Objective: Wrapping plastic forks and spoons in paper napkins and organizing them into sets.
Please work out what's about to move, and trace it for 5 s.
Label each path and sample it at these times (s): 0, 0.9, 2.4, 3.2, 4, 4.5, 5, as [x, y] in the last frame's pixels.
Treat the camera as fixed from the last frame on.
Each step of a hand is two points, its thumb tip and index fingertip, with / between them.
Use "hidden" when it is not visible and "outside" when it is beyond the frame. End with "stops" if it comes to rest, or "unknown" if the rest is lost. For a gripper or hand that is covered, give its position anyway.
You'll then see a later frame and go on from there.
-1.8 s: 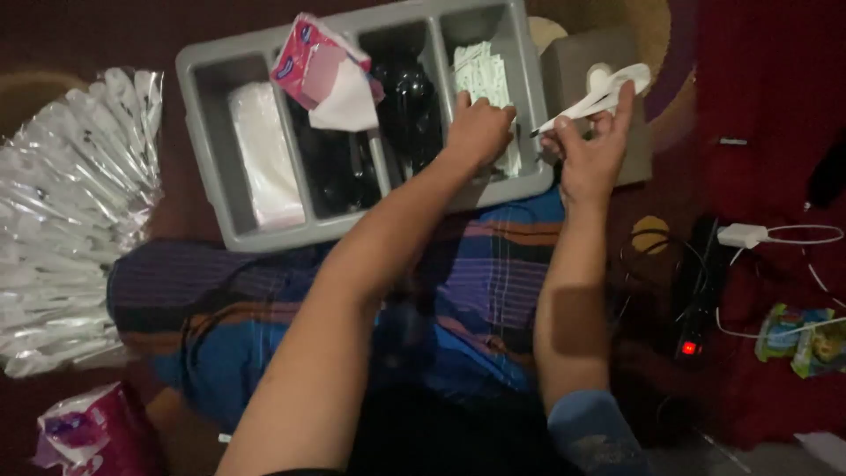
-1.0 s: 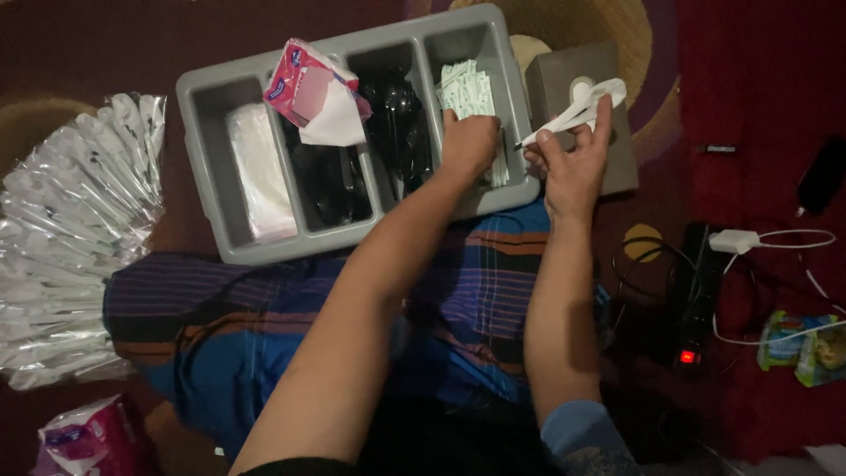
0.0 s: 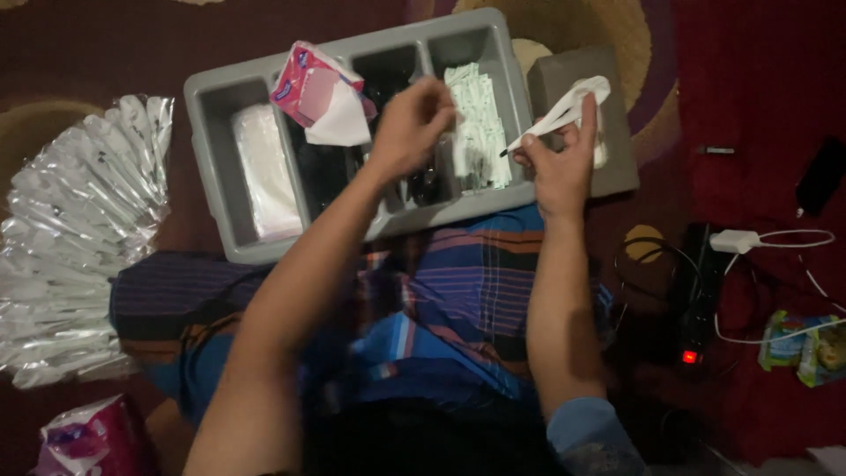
napkin-wrapped plastic cutlery: [560, 112] [347, 204] [350, 204] [368, 191] stops
paper-wrapped toothpick: [456, 135] [346, 241] [350, 234] [367, 217] stops
left hand: [452, 115]/[451, 110] [341, 223]/[334, 213] [348, 221]/[340, 211] [250, 200]/[250, 194] [249, 210]/[252, 209] [249, 200]/[253, 200] [234, 190]/[226, 169]
right hand: [529, 142]/[590, 97] [351, 252]/[352, 183] [359, 249]/[357, 181] [366, 232]/[379, 164] stops

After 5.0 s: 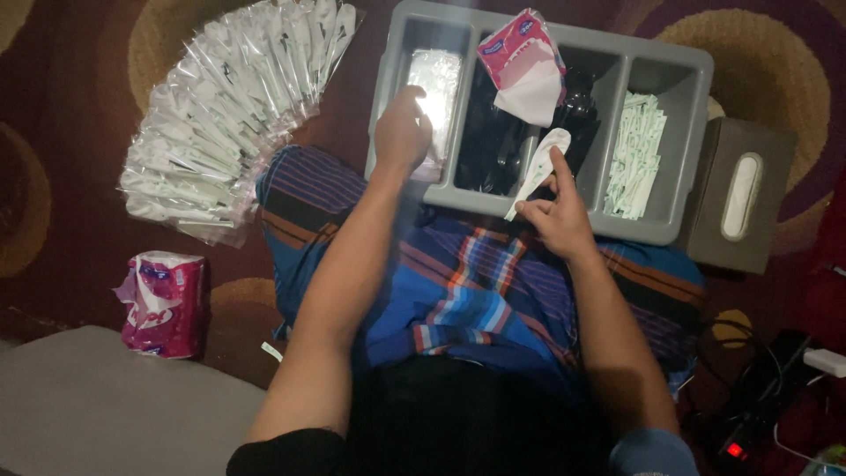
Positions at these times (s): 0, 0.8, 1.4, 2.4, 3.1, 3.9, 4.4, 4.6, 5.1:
napkin-wrapped plastic cutlery: [539, 168] [525, 177] [524, 176] [531, 174] [499, 205] [487, 209] stops
paper-wrapped toothpick: [526, 190] [515, 203] [514, 200] [519, 197] [499, 231] [490, 233] stops
clear plastic sleeve: [431, 111] [481, 150] [495, 179] [494, 200] [458, 153] [470, 161] [458, 160] [459, 156] [474, 164]
left hand: [418, 118]/[422, 96] [488, 160]/[466, 115] [500, 168]/[479, 125] [493, 198]/[478, 188] [467, 157]/[447, 139] [474, 165]/[454, 145] [470, 160]/[448, 139] [468, 159]/[446, 138] [483, 172]/[465, 145]
right hand: [519, 207]/[560, 150] [515, 217]/[539, 152] [512, 215]/[536, 157] [514, 211]/[545, 154] [500, 252]/[505, 184] [494, 254]/[489, 191] stops

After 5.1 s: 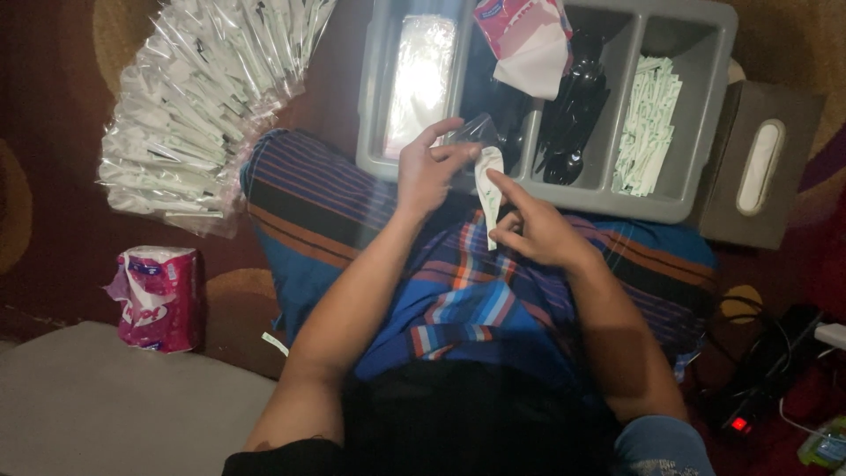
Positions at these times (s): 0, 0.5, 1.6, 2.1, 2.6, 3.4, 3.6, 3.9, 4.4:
napkin-wrapped plastic cutlery: [489, 190] [493, 189] [502, 172] [505, 166] [512, 158] [502, 156] [492, 144] [474, 126] [476, 124]
paper-wrapped toothpick: [490, 216] [494, 214] [501, 202] [503, 198] [509, 190] [500, 188] [494, 178] [485, 161] [487, 160]
clear plastic sleeve: [471, 140] [484, 148] [492, 137] [499, 136] [514, 141] [502, 144] [492, 142] [475, 134] [476, 132]
left hand: [480, 150]/[460, 121] [485, 166]/[465, 124] [494, 170]/[467, 128] [495, 175]/[470, 128] [500, 185]/[489, 141] [499, 180]/[491, 166] [493, 169]/[484, 155] [481, 150]/[468, 139] [483, 151]/[471, 141]
right hand: [495, 237]/[490, 170] [500, 232]/[496, 169] [511, 222]/[504, 187] [508, 210]/[535, 166] [514, 202]/[542, 155] [505, 201]/[542, 146] [503, 203]/[543, 143] [501, 203]/[502, 200] [502, 195]/[500, 198]

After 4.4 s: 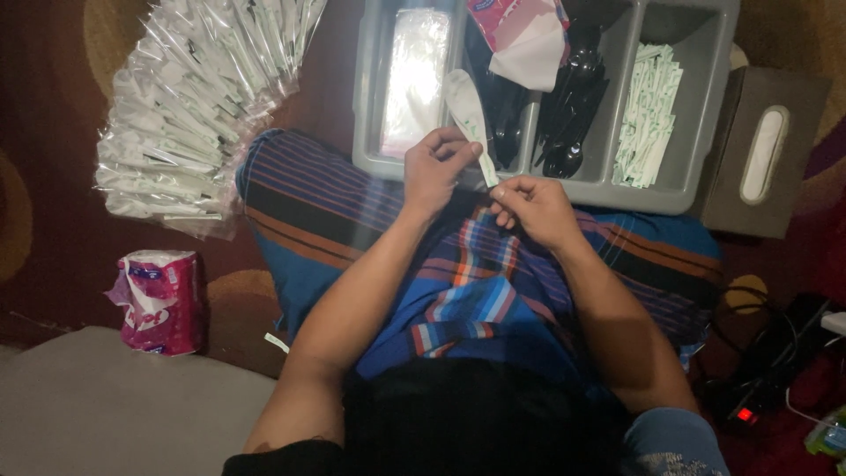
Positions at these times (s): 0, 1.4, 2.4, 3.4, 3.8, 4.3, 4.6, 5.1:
napkin-wrapped plastic cutlery: [469, 119] [484, 107] [488, 106] [538, 156] [535, 156] [534, 156] [541, 150] [552, 144]
paper-wrapped toothpick: [482, 155] [493, 140] [496, 140] [521, 189] [516, 188] [517, 187] [521, 180] [528, 172]
clear plastic sleeve: [471, 127] [483, 125] [487, 127] [528, 169] [525, 169] [524, 170] [531, 162] [541, 154]
left hand: [478, 146]/[466, 136] [496, 164]/[483, 150] [503, 174]/[491, 160] [513, 188]/[508, 172] [501, 174]/[503, 173] [507, 186]/[506, 179] [504, 195]/[502, 190] [510, 199]/[503, 185]
right hand: [498, 191]/[497, 193] [500, 184]/[511, 157] [503, 178]/[509, 161] [521, 167]/[533, 147] [521, 169]/[532, 149] [528, 162]/[537, 148] [537, 154]/[544, 145] [558, 146]/[566, 134]

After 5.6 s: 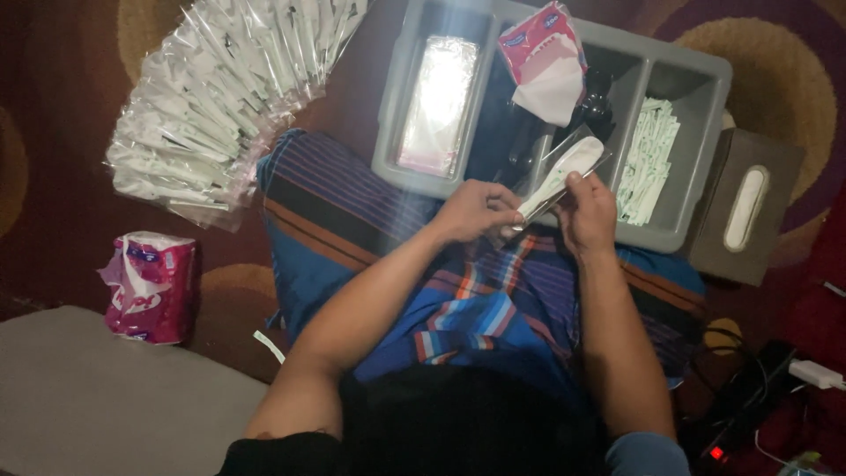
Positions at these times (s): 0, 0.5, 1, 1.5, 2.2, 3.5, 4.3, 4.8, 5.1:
napkin-wrapped plastic cutlery: [562, 176] [488, 106] [247, 50] [244, 61] hidden hidden hidden hidden hidden
paper-wrapped toothpick: [539, 200] [481, 140] hidden hidden hidden hidden hidden hidden hidden
clear plastic sleeve: [551, 185] [486, 117] [255, 64] [250, 71] hidden hidden hidden hidden hidden
left hand: [525, 224]/[522, 214] [473, 170]/[471, 159] [278, 97]/[275, 91] [262, 101]/[259, 101] [298, 80]/[279, 65] [430, 131]/[430, 127] [430, 134]/[434, 120] [433, 123]/[434, 123] [430, 117]/[436, 101]
right hand: [574, 173]/[571, 172] [552, 184]/[556, 175] [546, 197]/[545, 190] [545, 205]/[544, 199] [539, 200]/[539, 189] [633, 179]/[643, 155] [629, 170]/[634, 154] [631, 169]/[633, 159] [636, 169]/[638, 159]

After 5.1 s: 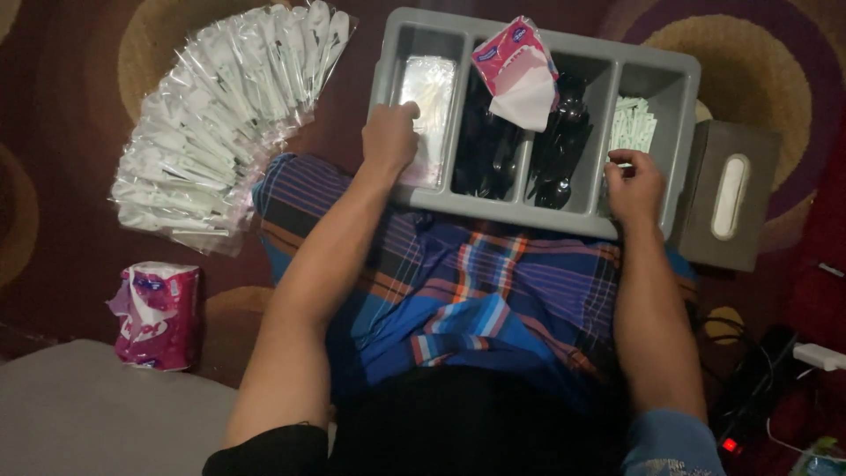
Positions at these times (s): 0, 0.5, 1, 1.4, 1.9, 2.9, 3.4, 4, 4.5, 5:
left hand: [408, 130]/[412, 115] [410, 130]/[419, 120] [412, 134]/[415, 123] [410, 125]/[413, 124] [412, 125]/[400, 91] [438, 129]/[422, 53] [418, 132]/[402, 96] [434, 144]/[420, 109] [446, 145]/[436, 122] [447, 143]/[439, 126]
right hand: [610, 165]/[612, 156] [611, 165]/[610, 155] [611, 165]/[611, 154] [611, 165]/[611, 153] [610, 168]/[610, 155] [614, 171]/[616, 156] [606, 177]/[620, 155] [610, 174]/[621, 159] [623, 174]/[626, 163] [636, 174]/[638, 168]

